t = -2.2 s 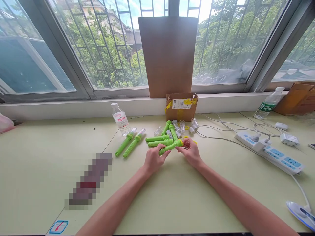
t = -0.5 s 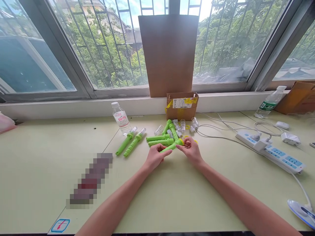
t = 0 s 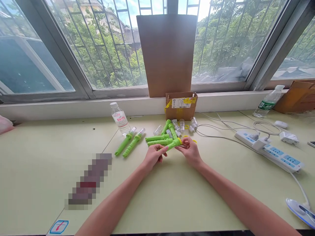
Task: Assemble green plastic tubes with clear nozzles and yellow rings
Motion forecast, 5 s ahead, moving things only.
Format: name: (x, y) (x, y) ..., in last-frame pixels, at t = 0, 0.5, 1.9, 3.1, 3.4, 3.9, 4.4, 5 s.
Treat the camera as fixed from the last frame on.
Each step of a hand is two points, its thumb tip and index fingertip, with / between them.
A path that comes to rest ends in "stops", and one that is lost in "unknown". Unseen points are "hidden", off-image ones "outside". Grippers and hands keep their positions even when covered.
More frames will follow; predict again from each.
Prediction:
left hand: (169, 147)/(165, 152) (168, 146)/(166, 154) (170, 148)/(167, 156) (170, 149)/(168, 156) (170, 148)/(168, 156) (171, 151)/(167, 154) (170, 149)/(169, 158) (172, 152)/(168, 155)

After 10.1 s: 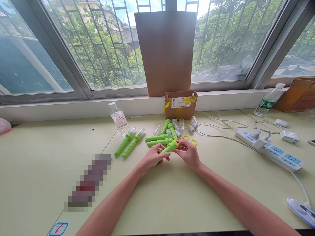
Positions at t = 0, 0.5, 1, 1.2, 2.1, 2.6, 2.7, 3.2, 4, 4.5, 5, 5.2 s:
left hand: (171, 153)/(166, 153) (170, 150)/(170, 155) (169, 149)/(170, 155) (172, 154)/(168, 152) (171, 151)/(171, 156) (170, 150)/(171, 158) (170, 150)/(170, 158) (168, 148)/(171, 155) (169, 152)/(166, 147) (170, 151)/(167, 149) (168, 149)/(167, 150) (168, 149)/(166, 151)

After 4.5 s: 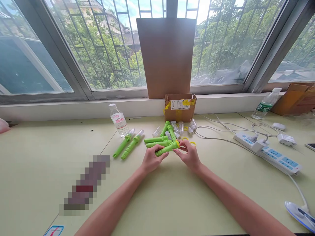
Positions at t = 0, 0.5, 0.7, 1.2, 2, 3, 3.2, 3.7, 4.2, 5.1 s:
left hand: (169, 153)/(166, 151) (168, 151)/(166, 152) (167, 150)/(166, 153) (167, 149)/(166, 151) (169, 152)/(166, 153) (167, 148)/(164, 155) (165, 148)/(162, 156) (164, 147)/(163, 156) (168, 153)/(165, 151) (170, 155)/(167, 153)

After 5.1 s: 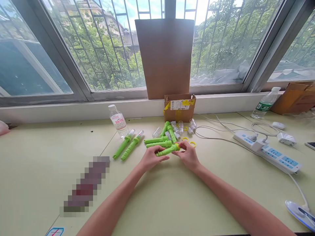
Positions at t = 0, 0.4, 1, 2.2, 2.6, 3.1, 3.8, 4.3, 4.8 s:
left hand: (170, 156)/(167, 154) (169, 154)/(167, 152) (169, 153)/(167, 153) (167, 150)/(164, 151) (166, 148)/(164, 151) (167, 151)/(164, 149) (167, 153)/(165, 153) (167, 150)/(165, 154) (166, 149)/(164, 153)

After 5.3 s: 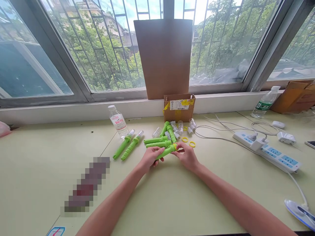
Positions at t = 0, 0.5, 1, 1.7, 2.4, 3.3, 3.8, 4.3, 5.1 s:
left hand: (165, 148)/(165, 154) (169, 155)/(167, 154) (167, 153)/(164, 156) (166, 151)/(163, 158) (167, 151)/(166, 157) (166, 151)/(164, 147) (166, 150)/(163, 149) (168, 150)/(166, 150) (171, 156)/(167, 151)

